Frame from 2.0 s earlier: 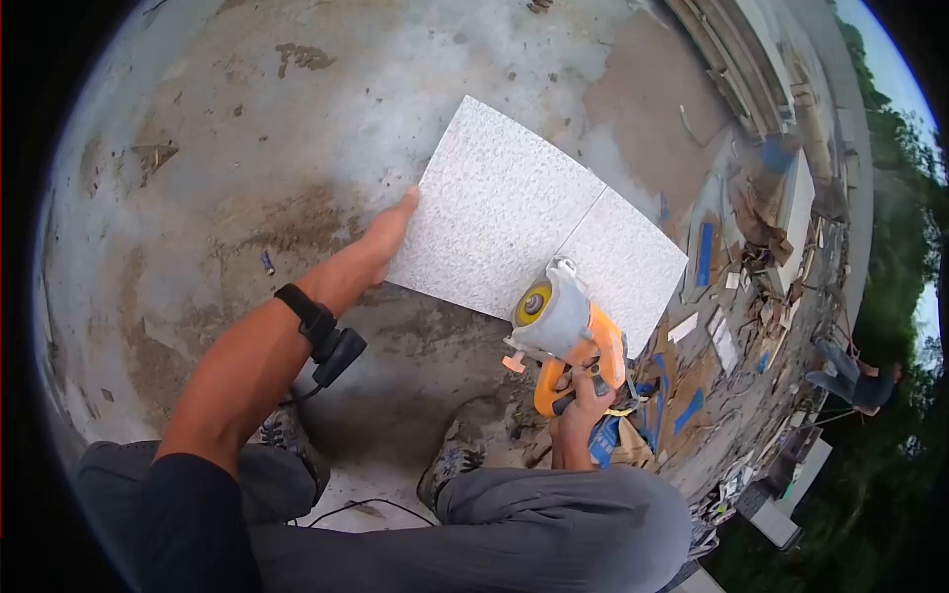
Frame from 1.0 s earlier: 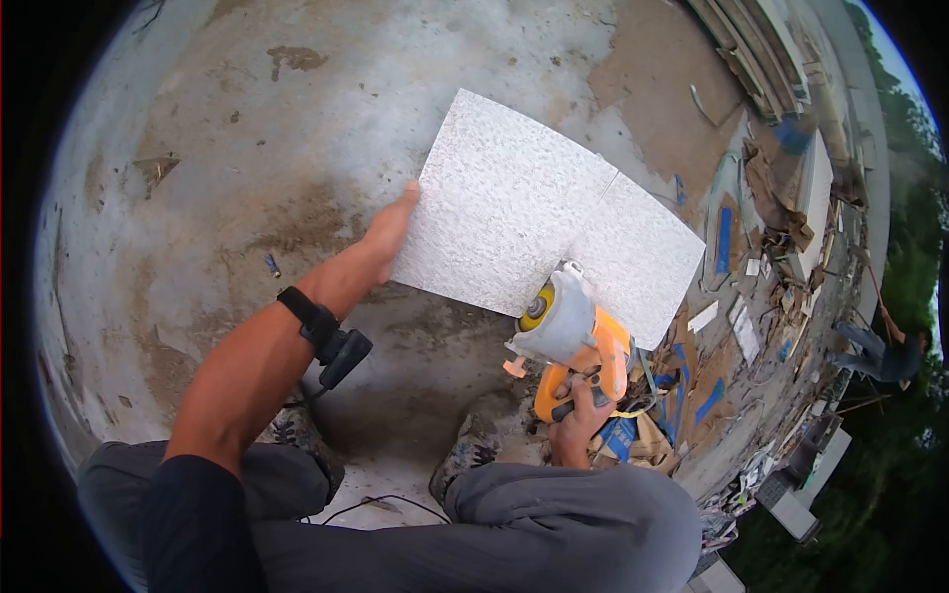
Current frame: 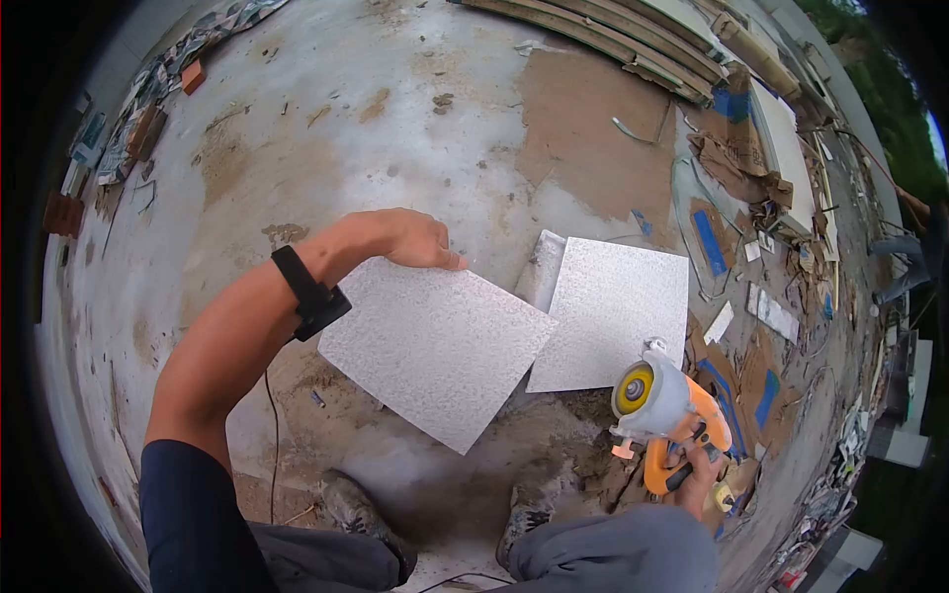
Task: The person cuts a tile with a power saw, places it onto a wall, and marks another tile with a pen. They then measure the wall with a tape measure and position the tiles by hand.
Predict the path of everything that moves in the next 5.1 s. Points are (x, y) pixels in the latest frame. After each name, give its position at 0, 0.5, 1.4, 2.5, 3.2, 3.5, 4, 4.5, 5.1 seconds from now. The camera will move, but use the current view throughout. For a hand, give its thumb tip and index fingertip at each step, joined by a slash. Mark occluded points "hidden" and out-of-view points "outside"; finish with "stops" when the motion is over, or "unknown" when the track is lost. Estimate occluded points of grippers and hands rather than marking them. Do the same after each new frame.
orange and grey power saw: (667, 414) (669, 427) (650, 392) (603, 259) (587, 251) (586, 250) (586, 249) (581, 250) (576, 257)
white speckled tile: (436, 344) (485, 338) (478, 325) (466, 300) stops
left hand: (463, 261)/(427, 259) (539, 283)/(516, 262) (413, 331)/(415, 334) (423, 248)/(413, 268) stops
right hand: (692, 448)/(700, 427) (692, 458)/(698, 442) (677, 425)/(685, 404) (626, 279)/(630, 268) (607, 263)/(615, 254) (608, 263)/(615, 254) (609, 266)/(613, 247) (604, 265)/(607, 245) (600, 270)/(605, 247)

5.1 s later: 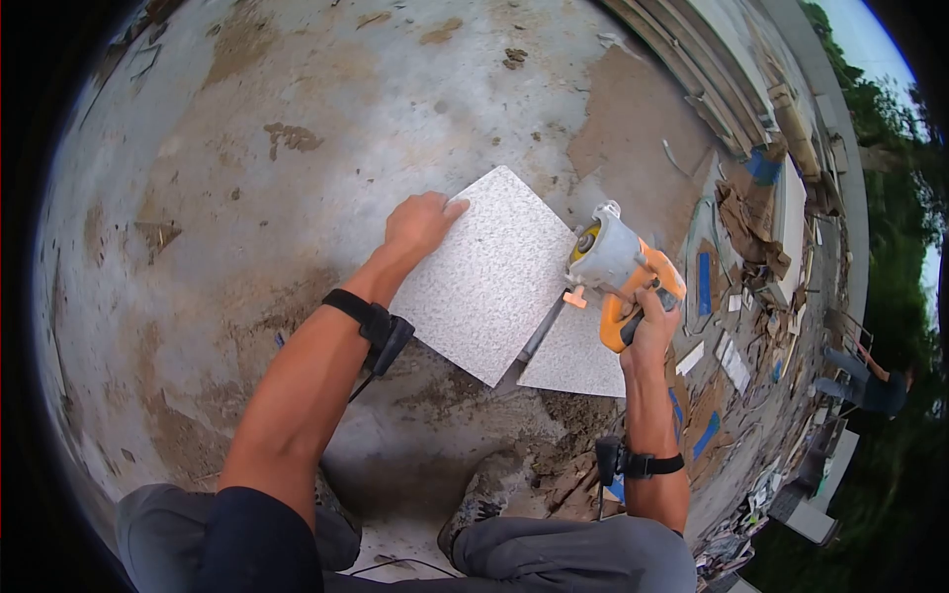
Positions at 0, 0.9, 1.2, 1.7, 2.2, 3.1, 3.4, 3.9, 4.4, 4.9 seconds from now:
orange and grey power saw: (621, 268) (608, 292) (603, 297) (595, 313) (590, 320) (580, 342) (579, 344) (575, 348) (569, 357) (564, 366)
right hand: (643, 290)/(651, 269) (630, 319)/(637, 302) (628, 326)/(634, 311) (620, 342)/(629, 332) (615, 350)/(623, 341) (603, 373)/(611, 364) (602, 374)/(610, 366) (599, 380)/(606, 372) (594, 391)/(602, 380) (589, 400)/(598, 392)

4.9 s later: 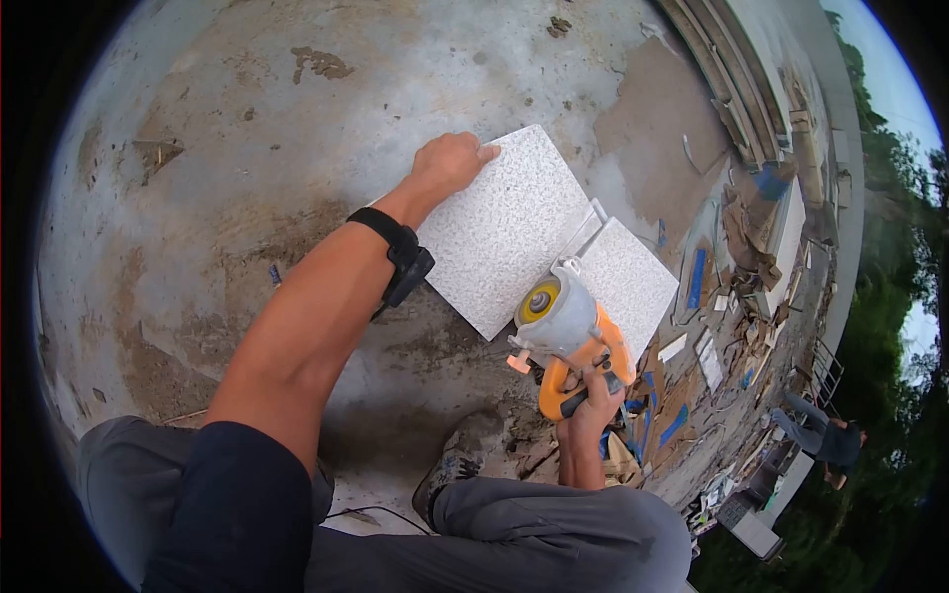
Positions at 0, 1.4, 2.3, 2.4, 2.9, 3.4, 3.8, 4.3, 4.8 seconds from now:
orange and grey power saw: (569, 331) (558, 349) (552, 357) (552, 357) (551, 358) (550, 358) (551, 360) (553, 363) (628, 361)
white speckled tile: (497, 230) (499, 231) (504, 231) (503, 231) (502, 231) (500, 232) (500, 233) (499, 231) (502, 203)
left hand: (496, 149)/(466, 161) (498, 151)/(468, 163) (501, 151)/(472, 160) (500, 153)/(474, 160) (500, 152)/(470, 162) (500, 150)/(470, 160) (501, 153)/(471, 162) (500, 153)/(468, 165) (504, 105)/(471, 131)
right hand: (589, 368)/(598, 361) (573, 391)/(586, 380) (568, 398)/(580, 388) (567, 399)/(578, 390) (567, 401)/(578, 392) (565, 403)/(576, 394) (563, 404)/(575, 393) (569, 407)/(582, 396) (664, 385)/(653, 372)

